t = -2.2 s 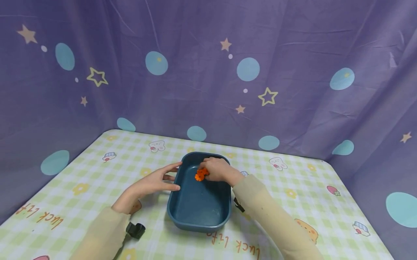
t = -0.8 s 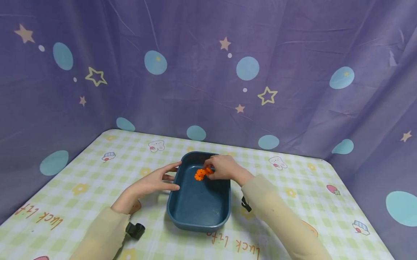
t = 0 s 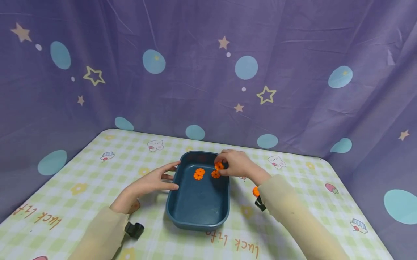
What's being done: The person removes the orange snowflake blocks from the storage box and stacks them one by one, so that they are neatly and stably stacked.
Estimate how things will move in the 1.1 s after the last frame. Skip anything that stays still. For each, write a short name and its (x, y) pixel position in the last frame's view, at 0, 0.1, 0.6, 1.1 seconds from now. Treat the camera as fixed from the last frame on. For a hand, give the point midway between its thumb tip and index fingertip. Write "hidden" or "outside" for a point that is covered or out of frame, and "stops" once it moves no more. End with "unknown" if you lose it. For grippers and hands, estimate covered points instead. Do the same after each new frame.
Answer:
orange snowflake block: (219, 166) (221, 165) (234, 164) (247, 169)
right hand: (212, 168) (214, 167) (227, 165) (238, 171)

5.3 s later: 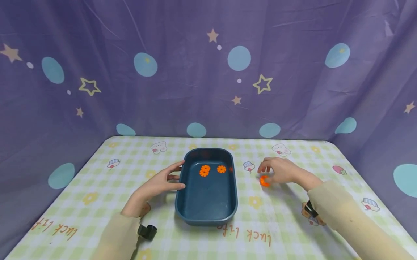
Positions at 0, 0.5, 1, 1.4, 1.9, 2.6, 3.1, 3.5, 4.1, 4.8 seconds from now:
right hand: (256, 177) (249, 169) (241, 165) (232, 161) (220, 163) (212, 171) (212, 173) (214, 172) (216, 176) (212, 175)

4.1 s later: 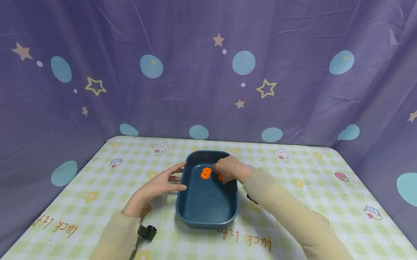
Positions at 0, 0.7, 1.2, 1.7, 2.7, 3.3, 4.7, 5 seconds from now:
orange snowflake block: (220, 176) (218, 174) (220, 172) (224, 170) (240, 167) (253, 170) (266, 181) (266, 182)
right hand: (217, 179) (213, 177) (214, 175) (217, 172) (234, 168) (246, 172) (259, 183) (259, 185)

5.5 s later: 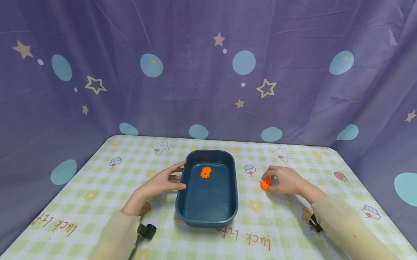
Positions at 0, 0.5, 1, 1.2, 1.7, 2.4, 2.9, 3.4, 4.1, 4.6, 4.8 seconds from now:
right hand: (258, 185) (259, 182) (251, 174) (245, 172) (228, 167) (208, 171) (202, 173) stops

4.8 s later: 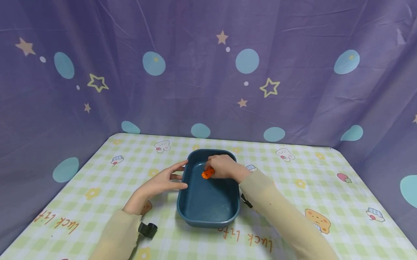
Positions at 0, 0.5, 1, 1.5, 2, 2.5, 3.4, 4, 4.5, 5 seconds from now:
orange snowflake block: (210, 171) (211, 171) (213, 172) (216, 172) (226, 172) (242, 168) (261, 176) (268, 182) (267, 183) (268, 185)
right hand: (203, 174) (204, 175) (205, 175) (209, 175) (219, 174) (233, 170) (254, 177) (260, 184) (260, 185) (258, 181)

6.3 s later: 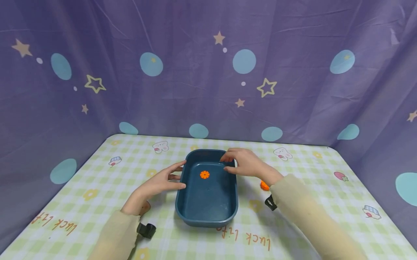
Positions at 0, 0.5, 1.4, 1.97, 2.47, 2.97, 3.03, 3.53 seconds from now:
orange snowflake block: (205, 175) (205, 175) (205, 175) (206, 178) (208, 182) (207, 180) (207, 179) (215, 175)
right hand: (218, 165) (205, 171) (198, 178) (200, 181) (204, 183) (202, 182) (203, 181) (210, 176)

